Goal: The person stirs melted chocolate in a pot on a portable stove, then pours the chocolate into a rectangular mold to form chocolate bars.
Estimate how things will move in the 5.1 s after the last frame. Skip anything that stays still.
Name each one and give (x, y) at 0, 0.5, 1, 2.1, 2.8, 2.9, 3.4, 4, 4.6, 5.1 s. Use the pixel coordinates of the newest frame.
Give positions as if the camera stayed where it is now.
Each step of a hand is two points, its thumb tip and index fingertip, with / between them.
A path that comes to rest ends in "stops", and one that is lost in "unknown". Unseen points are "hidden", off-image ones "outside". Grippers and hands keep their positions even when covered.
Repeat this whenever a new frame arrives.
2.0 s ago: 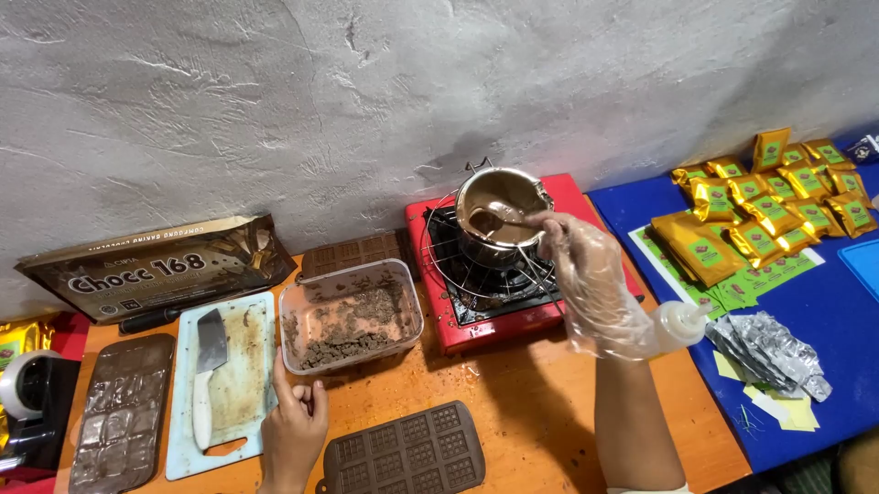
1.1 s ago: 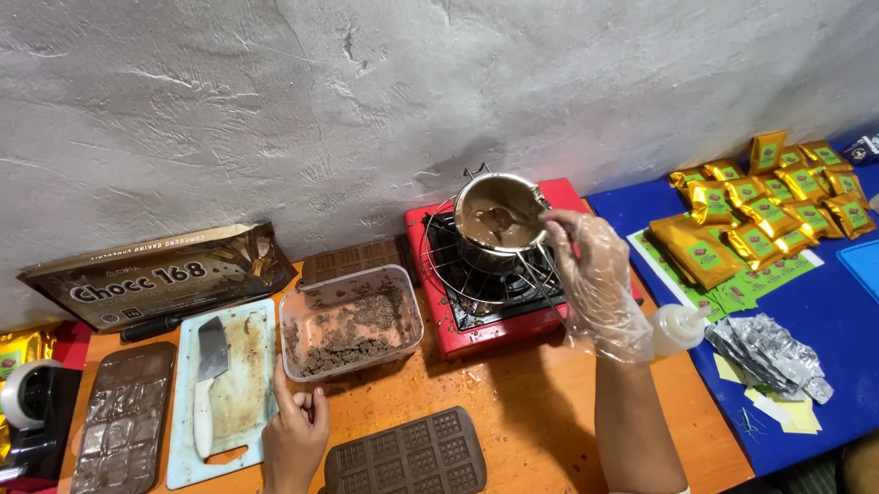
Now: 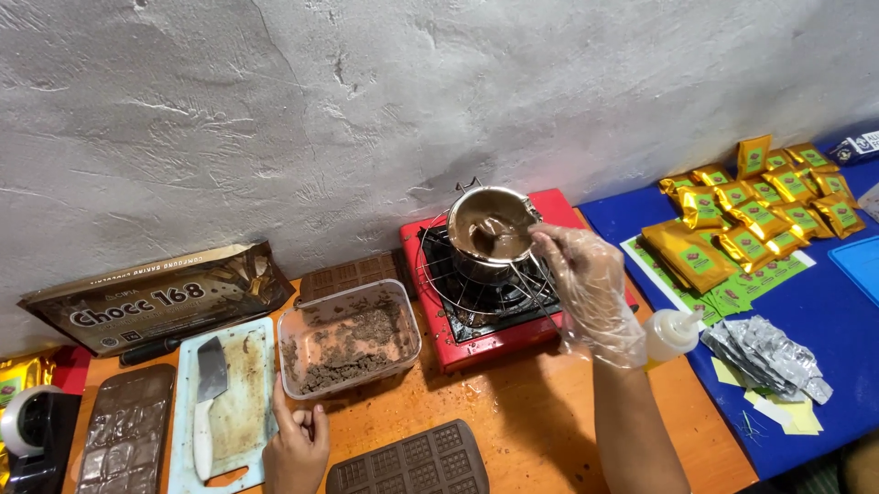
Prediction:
metal spoon: (518, 242) (524, 225) (533, 239) (529, 242) (534, 246) (537, 235) (525, 229) (528, 249) (507, 232) (537, 226)
right hand: (539, 237)/(535, 228) (548, 233)/(538, 224) (571, 230)/(558, 225) (563, 237)/(544, 236) (575, 235)/(561, 233) (580, 225)/(567, 224) (557, 231)/(548, 227) (561, 244)/(552, 235) (539, 238)/(527, 229) (571, 223)/(557, 218)

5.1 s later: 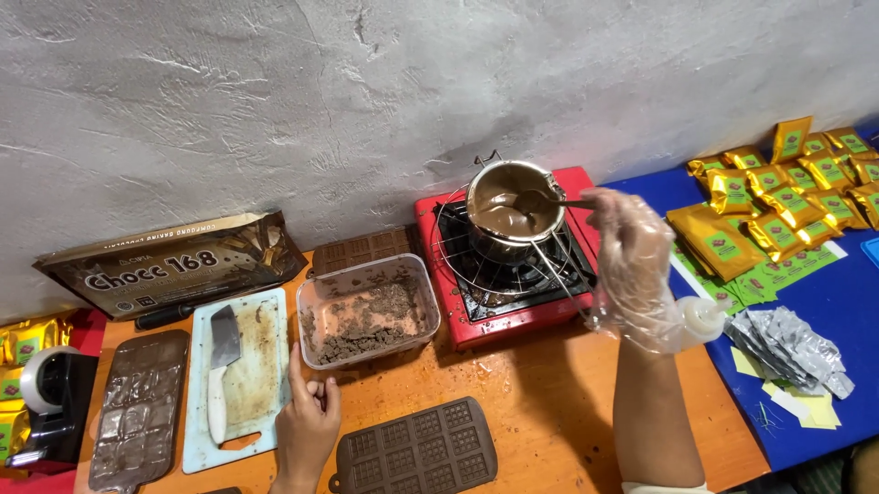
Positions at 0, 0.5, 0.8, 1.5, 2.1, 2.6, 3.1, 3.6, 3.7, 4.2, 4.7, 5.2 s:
metal spoon: (563, 203) (562, 201) (565, 206) (561, 212) (545, 207) (562, 220) (533, 224) (531, 215) (547, 218) (546, 227) (535, 224) (536, 212)
right hand: (601, 201)/(584, 196) (591, 204)/(580, 199) (586, 213)/(576, 202) (598, 204)/(583, 204) (579, 210)/(562, 208) (599, 207)/(583, 210) (556, 226)/(540, 220) (553, 223)/(546, 213) (562, 223)/(556, 214) (562, 229)/(548, 220) (558, 231)/(536, 223) (559, 220)/(550, 210)

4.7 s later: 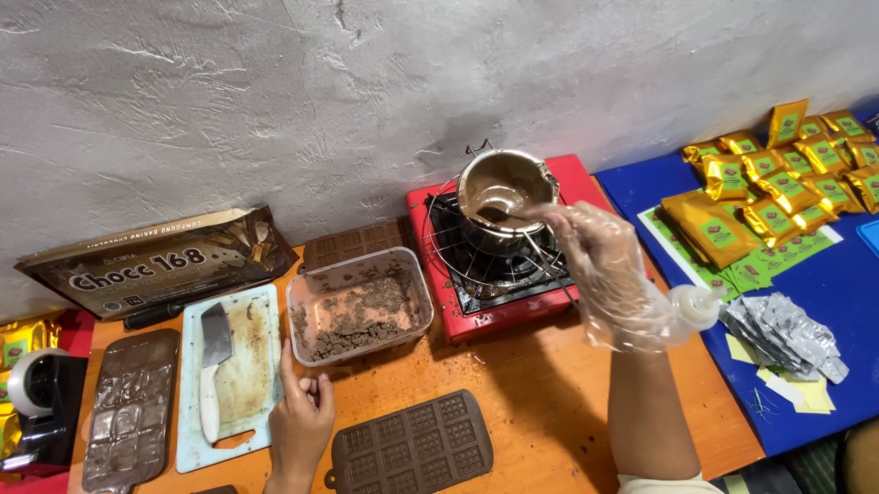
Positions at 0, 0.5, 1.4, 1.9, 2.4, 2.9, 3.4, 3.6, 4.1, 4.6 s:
metal spoon: (525, 215) (526, 203) (550, 199) (542, 198) (534, 203) (523, 216) (535, 221) (520, 206) (561, 227) (564, 221)
right hand: (548, 222)/(526, 213) (550, 211)/(541, 200) (568, 201)/(562, 201) (558, 204)/(551, 197) (553, 211)/(543, 205) (541, 222)/(529, 213) (556, 225)/(545, 217) (547, 218)/(539, 208) (607, 253)/(597, 238) (604, 250)/(602, 266)

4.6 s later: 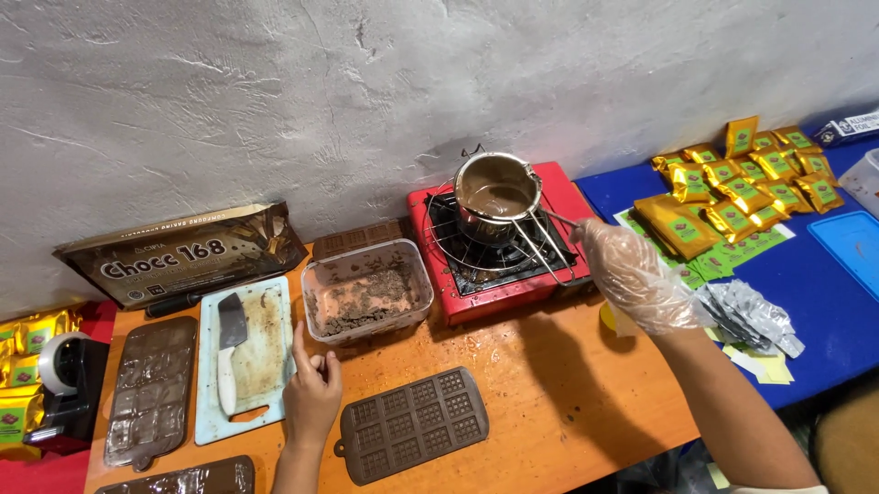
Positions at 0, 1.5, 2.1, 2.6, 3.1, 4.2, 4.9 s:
metal spoon: (547, 211) (511, 186) (529, 206) (528, 208) hidden (518, 194) (508, 199)
right hand: (581, 234)/(581, 251) (528, 177)/(510, 175) (557, 186)/(540, 189) (570, 192)/(566, 210) unknown

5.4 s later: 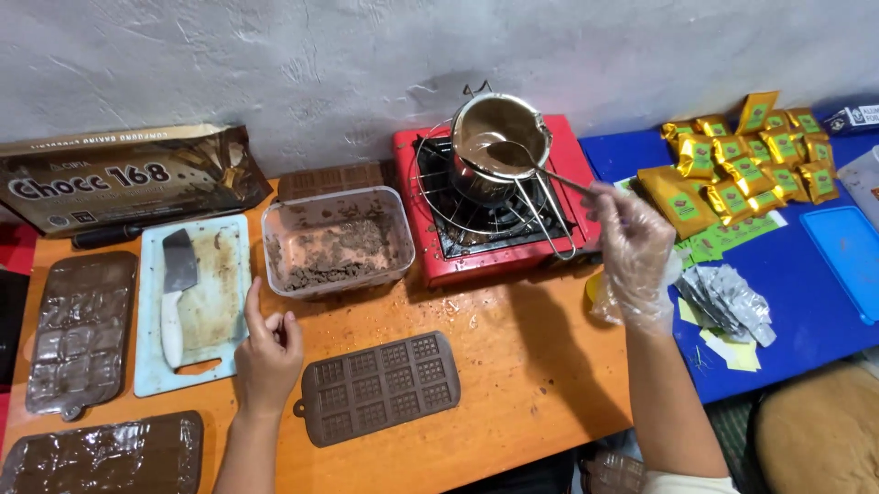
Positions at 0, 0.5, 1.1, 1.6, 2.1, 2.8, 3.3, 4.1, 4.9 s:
metal spoon: (549, 173) (547, 182) (547, 166) (529, 148) (534, 132) (522, 131) (539, 144) (539, 145) (545, 181)
right hand: (606, 193)/(591, 186) (594, 217)/(609, 217) (591, 186)/(609, 214) (554, 149)/(545, 137) (548, 124)/(542, 127) (546, 129)/(538, 125) (557, 136)/(553, 136) (555, 134)/(546, 134) (583, 221)/(577, 204)

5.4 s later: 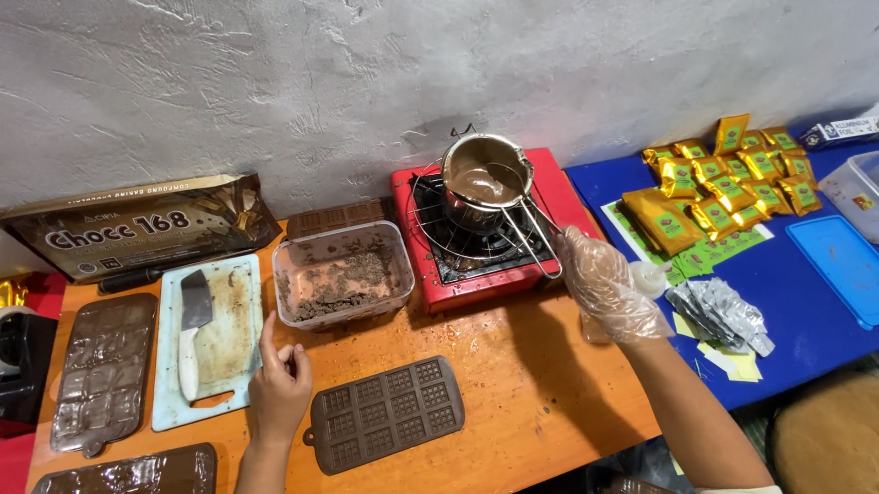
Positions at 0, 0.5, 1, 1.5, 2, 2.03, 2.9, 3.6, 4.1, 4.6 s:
metal spoon: (534, 207) (535, 204) (534, 201) (529, 201) (491, 188) (490, 184) (541, 199) (545, 196) (546, 182) (540, 210)
right hand: (583, 247)/(573, 233) (566, 240)/(558, 233) (575, 238)/(561, 222) (557, 209)/(552, 196) (506, 178)/(496, 180) (502, 173)/(494, 177) (590, 221)/(573, 210) (598, 212)/(585, 216) (597, 202)/(581, 194) (578, 230)/(574, 217)

